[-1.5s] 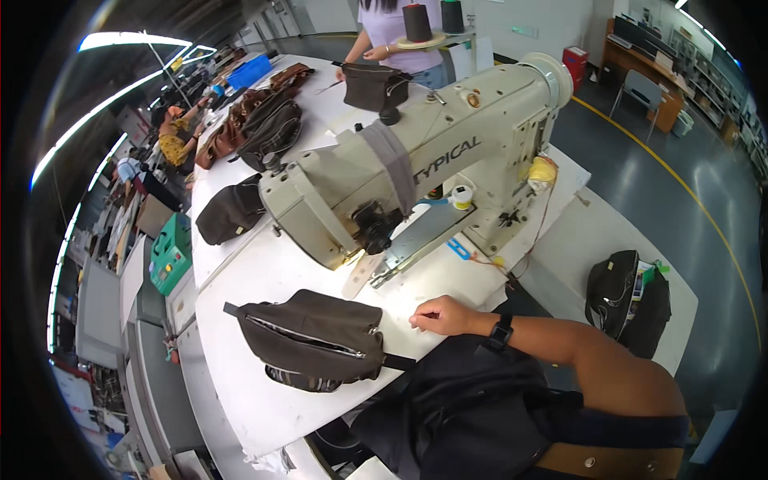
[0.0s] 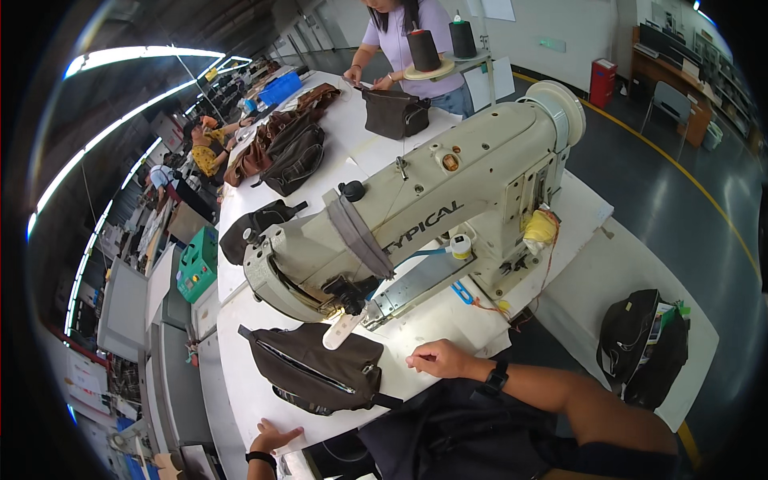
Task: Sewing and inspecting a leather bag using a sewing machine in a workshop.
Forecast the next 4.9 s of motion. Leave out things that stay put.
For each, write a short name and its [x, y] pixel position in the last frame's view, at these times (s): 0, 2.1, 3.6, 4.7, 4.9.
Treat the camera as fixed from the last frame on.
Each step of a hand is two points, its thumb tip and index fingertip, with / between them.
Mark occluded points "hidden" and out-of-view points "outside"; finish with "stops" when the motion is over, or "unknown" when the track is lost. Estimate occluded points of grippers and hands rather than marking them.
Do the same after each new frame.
dark brown zippered waist bag: [314, 367] [315, 368] [305, 367] [305, 352] [305, 352]
left hand: [304, 430]/[261, 423] [323, 392]/[318, 383] [315, 390]/[310, 388] [282, 396]/[247, 388] [271, 393]/[247, 388]
right hand: [409, 362]/[415, 367] [381, 381]/[386, 387] [367, 399]/[381, 414] [443, 355]/[439, 338] [443, 356]/[441, 339]

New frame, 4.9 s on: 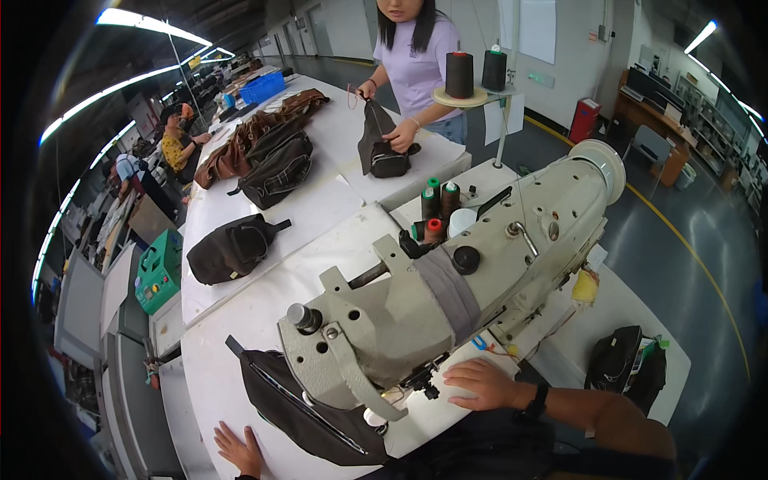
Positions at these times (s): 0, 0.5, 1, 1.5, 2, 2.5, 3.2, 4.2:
right hand: [453, 400]/[450, 383] [457, 400]/[451, 385] [465, 399]/[458, 374] [478, 399]/[472, 389] [476, 403]/[476, 385] [469, 401]/[477, 387] [460, 400]/[464, 382] [457, 399]/[466, 381]

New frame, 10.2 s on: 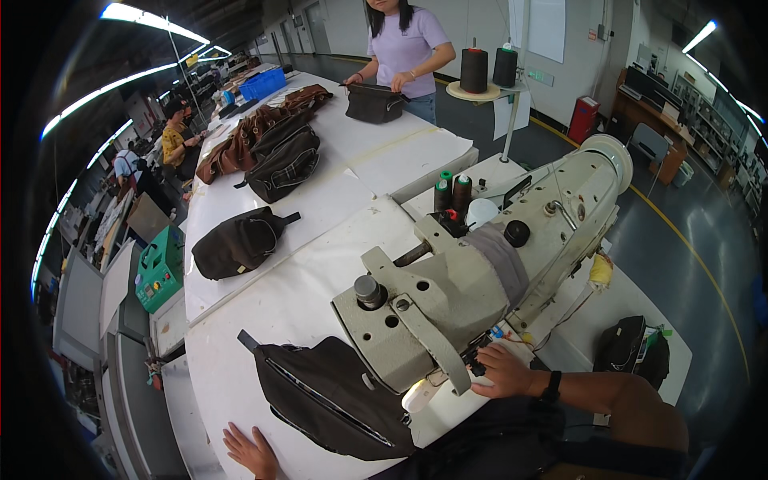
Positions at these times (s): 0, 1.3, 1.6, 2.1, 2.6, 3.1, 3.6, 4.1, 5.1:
dark brown zippered waist bag: [328, 397] [328, 397] [328, 397] [328, 397] [345, 396] [296, 421] [313, 388] [320, 381] [375, 405]

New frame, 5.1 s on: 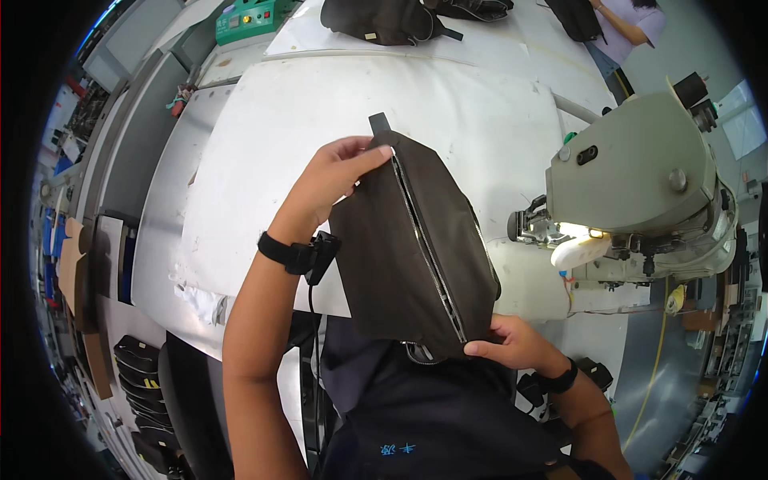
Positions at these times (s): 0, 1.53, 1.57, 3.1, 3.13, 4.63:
dark brown zippered waist bag: [414, 246] [370, 181] [371, 181] [361, 181] [357, 184] [334, 186]
left hand: [387, 155]/[380, 145] [341, 254]/[372, 254] [345, 253]/[371, 257] [372, 256]/[370, 254] [370, 257]/[370, 260] [274, 262]/[258, 182]
right hand: [469, 349]/[458, 334] [403, 263]/[406, 245] [404, 263]/[406, 244] [406, 276]/[405, 243] [414, 283]/[413, 246] [471, 295]/[478, 280]

